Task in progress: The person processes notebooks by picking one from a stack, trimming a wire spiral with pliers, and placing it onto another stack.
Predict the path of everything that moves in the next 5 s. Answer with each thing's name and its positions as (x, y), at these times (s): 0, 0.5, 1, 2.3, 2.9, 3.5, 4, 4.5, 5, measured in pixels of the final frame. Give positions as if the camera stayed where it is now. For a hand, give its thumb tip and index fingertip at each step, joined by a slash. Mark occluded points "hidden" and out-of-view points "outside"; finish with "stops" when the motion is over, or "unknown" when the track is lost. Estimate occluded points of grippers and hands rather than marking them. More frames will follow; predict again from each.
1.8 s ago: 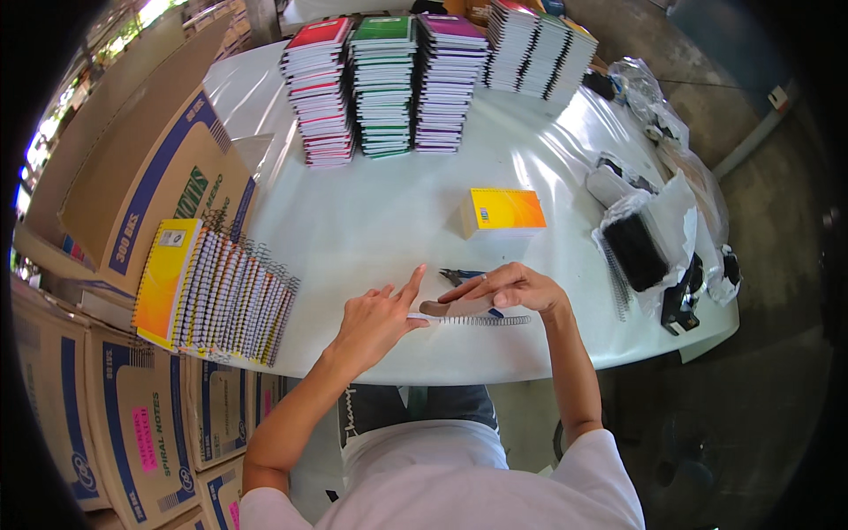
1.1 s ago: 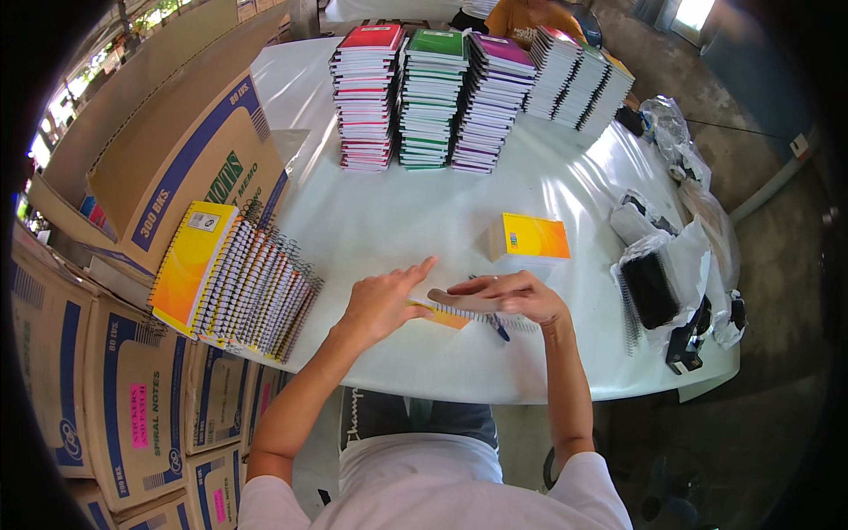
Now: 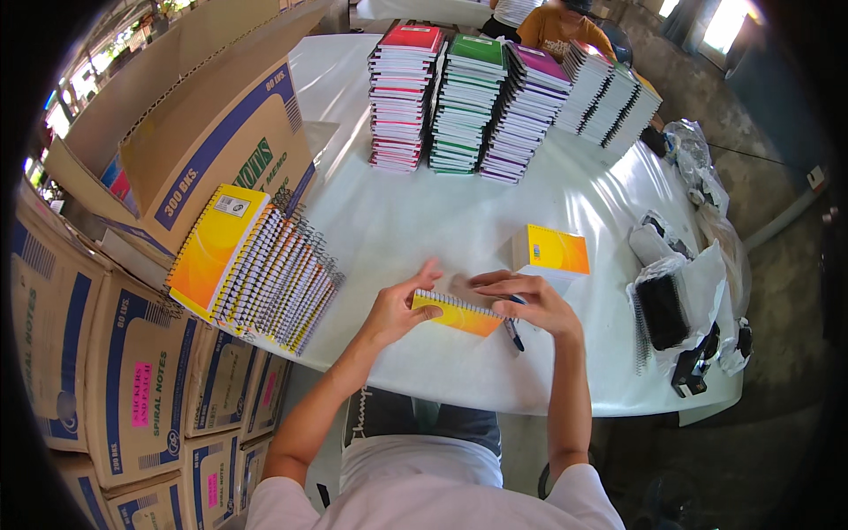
brown leather pad: (472, 290) (584, 326) (584, 326) (584, 326) (584, 326) (584, 326) (584, 326) (584, 326) (573, 320)
blue-handled pliers: (510, 322) (507, 302) (454, 333) (512, 326) stops
yellow-orange notebook: (457, 314) (451, 300) (434, 296) (214, 242) stops
yellow-orange notebook: (558, 249) (558, 249) (558, 249) (569, 250) (465, 326) (468, 330) (464, 333) (463, 333) (442, 343)
black wire spiral: (464, 305) (458, 287) (445, 282) (239, 250) stops
black wire spiral: hidden hidden hidden hidden hidden hidden (521, 325) (509, 335) (504, 351)
left hand: (442, 313)/(433, 259) (431, 306)/(432, 274) (431, 308)/(433, 268) (354, 368)/(339, 324) (472, 340)/(487, 306) (465, 340)/(476, 308) (474, 336)/(483, 304) (473, 336)/(486, 304) (475, 365)/(491, 328)
right hand: (497, 312)/(484, 295) (504, 330)/(514, 301) (453, 347)/(448, 318) (585, 252)/(590, 255) (531, 328)/(531, 315) (636, 307)/(640, 303) (519, 331)/(517, 318) (502, 340)/(497, 330) (553, 351)/(553, 323)

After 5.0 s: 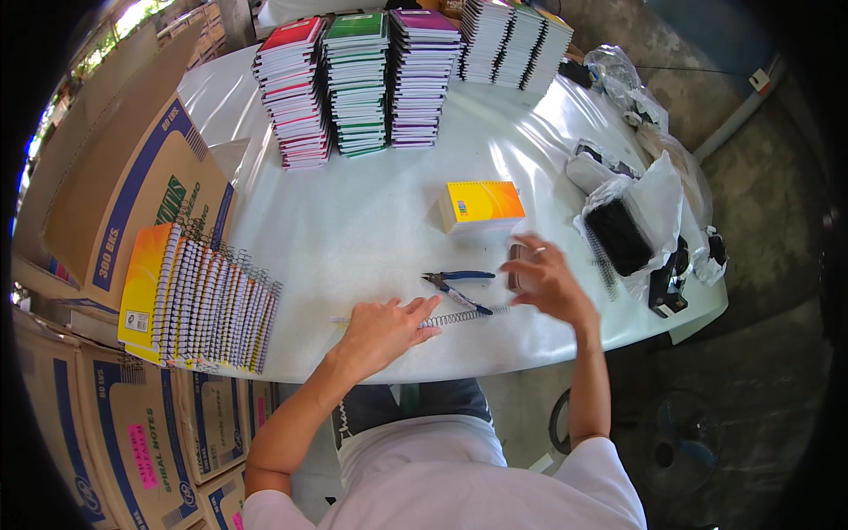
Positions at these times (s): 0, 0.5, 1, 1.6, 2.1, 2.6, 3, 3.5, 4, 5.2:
brown leather pad: (522, 269) (431, 296) (434, 272) (410, 277) (402, 273) (390, 281) (531, 260) (536, 268) stops
blue-handled pliers: (456, 286) (456, 286) (456, 286) (456, 286) (456, 286) (456, 286) (456, 286) (459, 272) (382, 323) (461, 272)
yellow-orange notebook: (387, 323) (384, 314) (400, 303) (401, 298) (396, 301) (400, 300) (397, 299) (368, 278) (373, 277) (140, 284)
black wire spiral: (457, 317) (459, 308) (421, 289) (412, 287) (398, 293) (406, 294) (396, 287) (377, 267) (382, 269) (121, 289)
left hand: (431, 337)/(438, 296) (404, 326)/(396, 270) (409, 306)/(389, 241) (392, 300)/(364, 232) (386, 300)/(353, 243) (388, 300)/(342, 242) (382, 298)/(384, 269) (369, 293)/(359, 266) (378, 298)/(368, 266) (161, 355)/(127, 312)
right hand: (511, 305)/(503, 277) (461, 294)/(443, 293) (453, 281)/(432, 277) (442, 267)/(426, 261) (428, 272)/(414, 271) (408, 272)/(402, 272) (538, 271)/(542, 258) (460, 287)/(457, 261) (392, 333)/(387, 314) (202, 279)/(166, 283)

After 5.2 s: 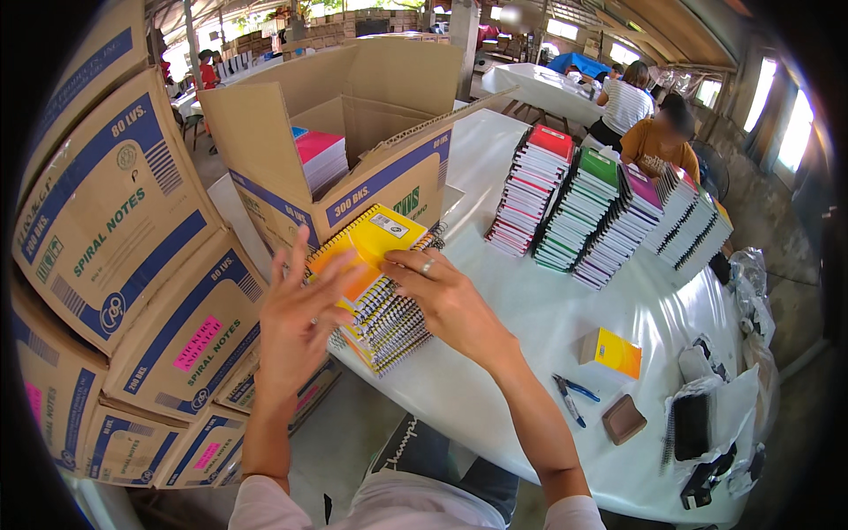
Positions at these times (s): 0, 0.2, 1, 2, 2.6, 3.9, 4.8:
brown leather pad: (623, 420) (623, 420) (623, 420) (623, 420) (623, 420) (623, 420) (558, 397)
yellow-orange notebook: (617, 352) (617, 352) (558, 372) (513, 402) (519, 401) (510, 400) (507, 394)
black wire spiral: hidden hidden hidden hidden (641, 403) (562, 428) (557, 415)
left hand: (351, 311)/(355, 260) (349, 328)/(369, 288) (512, 384)/(515, 323) (523, 411)/(543, 388) (527, 407)/(548, 382) (540, 427)/(566, 399) (516, 411)/(541, 353)
right hand: (423, 286)/(399, 267) (504, 293)/(494, 280) (586, 389)/(594, 385) (666, 430)/(670, 424) (640, 413)/(643, 397) (630, 470)/(638, 463) (568, 401)/(548, 390)

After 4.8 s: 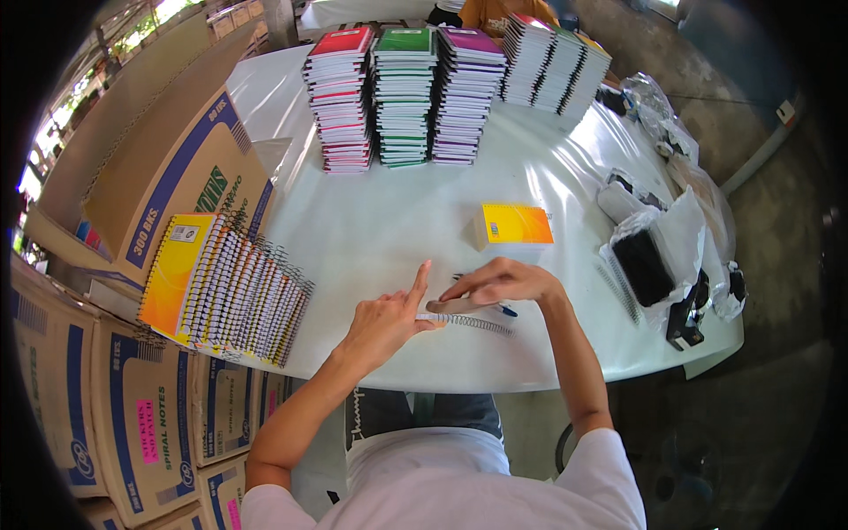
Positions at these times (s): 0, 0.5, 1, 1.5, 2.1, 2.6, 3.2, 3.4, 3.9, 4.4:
brown leather pad: (457, 305) (455, 302) (429, 299) (417, 288) (462, 272) (565, 286) stops
blue-handled pliers: (488, 299) (488, 299) (488, 299) (488, 299) (488, 299) (478, 285) (422, 321) (417, 326) (450, 296) (493, 286)
yellow-orange notebook: (411, 319) (411, 316) (408, 313) (412, 312) (419, 315) (414, 304) (407, 278) (399, 276) (299, 243) (180, 264)
black wire spiral: (470, 322) (460, 312) (452, 316) (430, 309) (423, 304) (413, 296) (416, 274) (408, 274) (314, 273) (201, 273)
left hand: (431, 332)/(423, 261) (421, 327)/(416, 261) (404, 317)/(376, 246) (405, 316)/(372, 248) (396, 314)/(394, 276) (393, 313)/(398, 272) (398, 305)/(397, 257) (385, 305)/(391, 258) (296, 297)/(303, 243) (191, 336)/(176, 268)
right hand: (472, 303)/(449, 297) (471, 300)/(444, 295) (453, 295)/(432, 293) (428, 292)/(416, 289) (471, 286)/(463, 269) (481, 300)/(481, 273) (423, 341)/(415, 309) (417, 339)/(407, 312) (450, 299)/(437, 281) (547, 215)/(567, 211)

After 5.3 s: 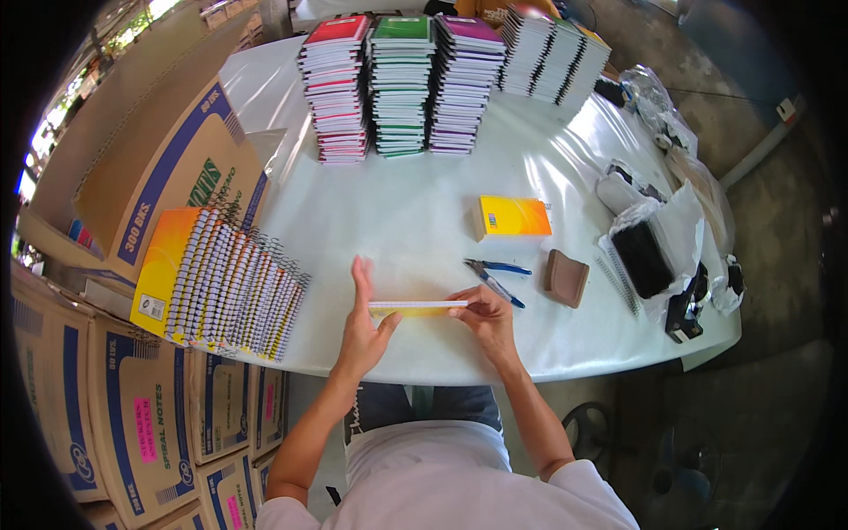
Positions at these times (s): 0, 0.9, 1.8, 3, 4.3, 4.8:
brown leather pad: (564, 278) (564, 278) (564, 278) (436, 275) (402, 267) (553, 256)
yellow-orange notebook: (417, 309) (422, 303) (401, 306) (409, 296) (416, 290) (416, 287)
black wire spiral: hidden (520, 277) (468, 301) (461, 299) (429, 286) (420, 278)
left hand: (407, 314)/(354, 258) (441, 312)/(447, 276) (447, 322)/(450, 282) (414, 303)/(411, 238) (411, 293)/(365, 223) (406, 296)/(414, 268)
right hand: (448, 311)/(454, 306) (513, 283)/(509, 270) (497, 309)/(489, 284) (455, 279)/(443, 276) (425, 266)/(418, 267) (563, 269)/(564, 257)

